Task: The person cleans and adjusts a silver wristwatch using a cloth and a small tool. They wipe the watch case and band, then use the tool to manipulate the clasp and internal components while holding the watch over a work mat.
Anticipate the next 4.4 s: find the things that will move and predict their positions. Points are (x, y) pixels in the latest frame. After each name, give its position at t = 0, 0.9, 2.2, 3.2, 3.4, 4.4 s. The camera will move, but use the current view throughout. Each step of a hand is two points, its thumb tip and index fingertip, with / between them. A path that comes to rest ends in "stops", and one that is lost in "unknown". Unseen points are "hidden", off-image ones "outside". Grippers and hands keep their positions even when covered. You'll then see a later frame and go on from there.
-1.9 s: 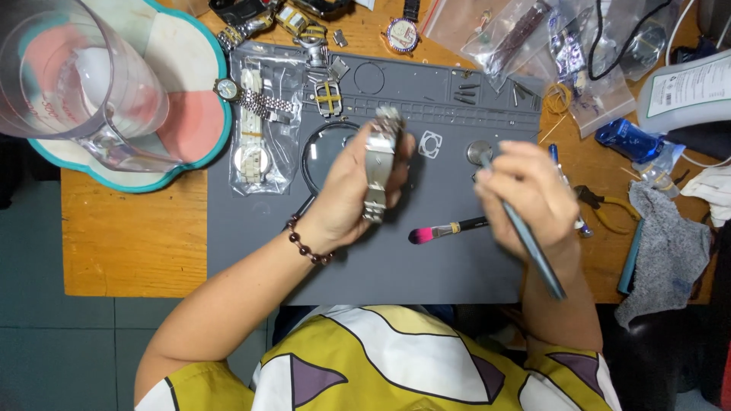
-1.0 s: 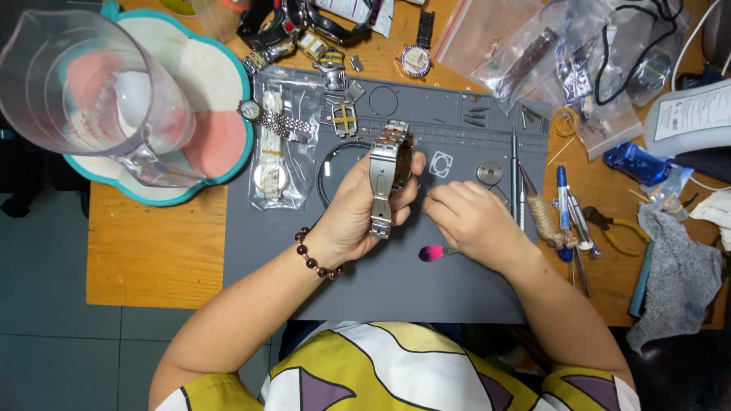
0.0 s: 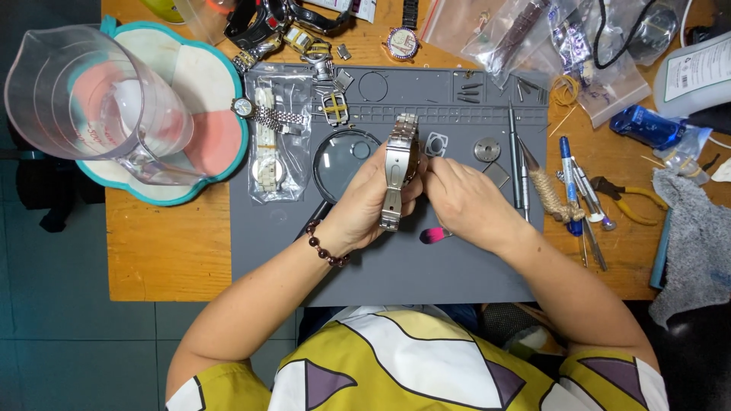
silver metal-band wristwatch: (400, 167) (388, 157) (423, 174) (417, 175) (426, 181) (428, 191)
left hand: (401, 152)/(416, 158) (391, 142)/(411, 144) (417, 174)/(436, 169) (431, 201)/(402, 155) (444, 215)/(410, 163) (450, 233)/(422, 147)
right hand: (436, 184)/(436, 187) (427, 186)/(428, 184) (439, 166)/(438, 170) (418, 189)/(414, 191) (421, 177)/(418, 176) (419, 194)/(436, 177)

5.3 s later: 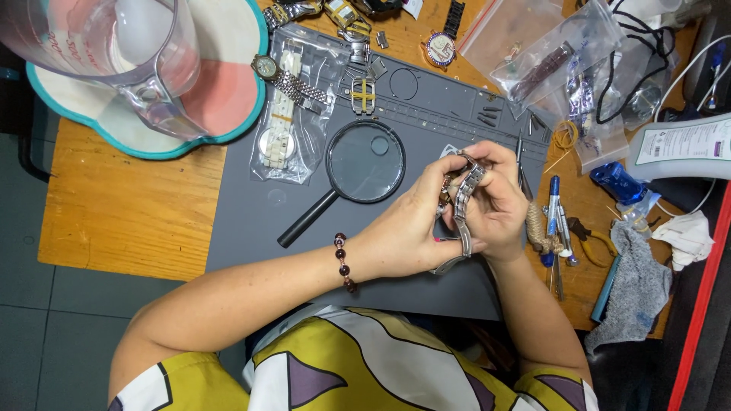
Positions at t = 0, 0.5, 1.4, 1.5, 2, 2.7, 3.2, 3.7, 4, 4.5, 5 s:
silver metal-band wristwatch: (459, 203) (457, 202) (454, 200) (455, 199) (455, 199) (454, 198) (457, 192) (458, 194) (458, 200) (367, 88) (412, 128)
left hand: (483, 249)/(465, 162) (480, 248)/(460, 163) (474, 242)/(458, 164) (473, 240)/(458, 163) (472, 242)/(459, 163) (472, 237)/(458, 160) (444, 221)/(455, 152) (445, 203)/(458, 161) (451, 212)/(466, 169) (387, 94)/(373, 46) (428, 123)/(423, 99)
right hand: (446, 199)/(459, 187) (442, 195)/(454, 182) (441, 195)/(440, 171) (440, 196)/(439, 171) (444, 197)/(445, 173) (442, 195)/(444, 173) (446, 190)/(460, 187) (449, 198)/(455, 187) (455, 207)/(458, 199) (613, 156)/(614, 150) (465, 168)/(476, 144)

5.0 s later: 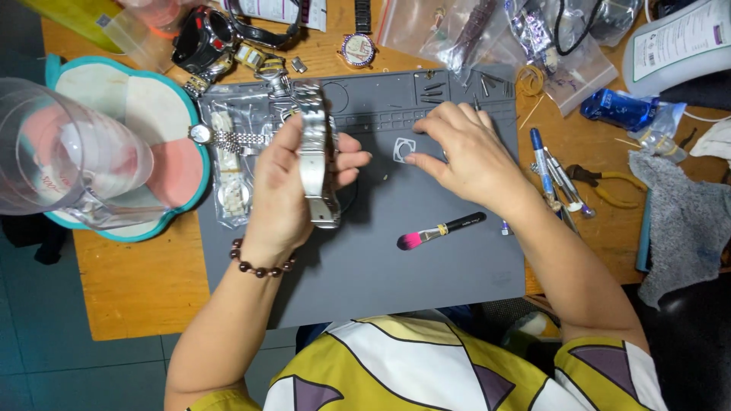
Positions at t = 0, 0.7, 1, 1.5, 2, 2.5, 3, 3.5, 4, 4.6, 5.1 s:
silver metal-band wristwatch: (315, 154) (358, 175) (365, 178) (371, 182) (385, 189) (387, 196) (389, 186) (404, 192) (374, 175) (386, 182) (394, 187)
white plastic movement spacer: (404, 150) (430, 149) (445, 143) (398, 176) (390, 182) (376, 180) (374, 190) (373, 200) (383, 178) (386, 173) (393, 178)
left hand: (321, 147)/(323, 121) (362, 168)/(378, 147) (369, 169)/(386, 151) (373, 177)/(384, 147) (382, 187)/(388, 150) (381, 192)/(386, 148) (374, 186)/(379, 146) (385, 203)/(396, 165) (365, 187)/(361, 141) (371, 193)/(374, 147) (378, 197)/(384, 154)
right hand: (412, 161)/(418, 133) (443, 154)/(440, 129) (460, 141)/(455, 131) (406, 191)/(404, 195) (398, 192)/(392, 191) (394, 209)/(397, 187) (400, 179)/(402, 132) (381, 199)/(377, 193) (396, 186)/(391, 163) (396, 176)/(397, 180) (398, 178)/(403, 187)

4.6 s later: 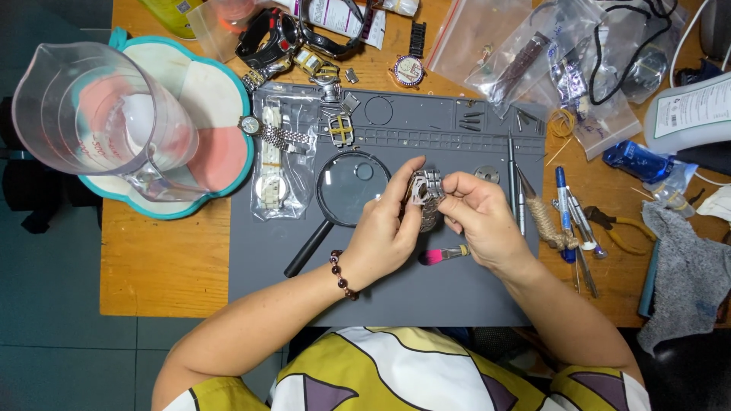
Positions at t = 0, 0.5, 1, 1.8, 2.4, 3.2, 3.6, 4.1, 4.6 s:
silver metal-band wristwatch: (425, 196) (430, 202) (429, 198) (434, 210) (437, 209) (413, 192) (406, 187) (417, 205) (431, 207)
square steel watch case back: (506, 203) (506, 203) (506, 203) (506, 203) (506, 203) (506, 203) (484, 195) (455, 185) (433, 193)
left hand: (410, 205)/(420, 163) (414, 210)/(426, 170) (419, 209)/(427, 166) (422, 215)/(429, 178) (423, 217)/(432, 179) (412, 189)/(422, 162) (411, 182)/(425, 168) (422, 193)/(432, 174) (421, 207)/(436, 182)
right hand: (434, 192)/(434, 196) (435, 195)/(438, 204) (433, 187)/(431, 197) (431, 197)/(427, 194) (428, 197)/(429, 197) (543, 190)/(540, 183) (495, 207)/(500, 202) (469, 181)/(463, 168) (448, 192)/(444, 176)

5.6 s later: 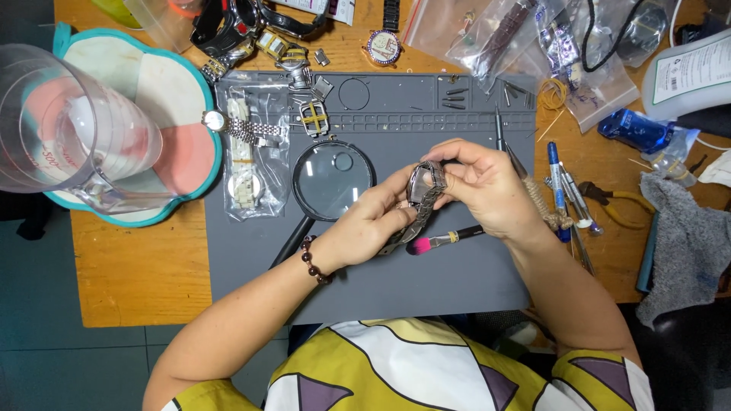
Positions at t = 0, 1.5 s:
left hand: (412, 209)/(429, 167) (413, 203)/(421, 188)
right hand: (432, 174)/(424, 159) (442, 188)/(431, 175)

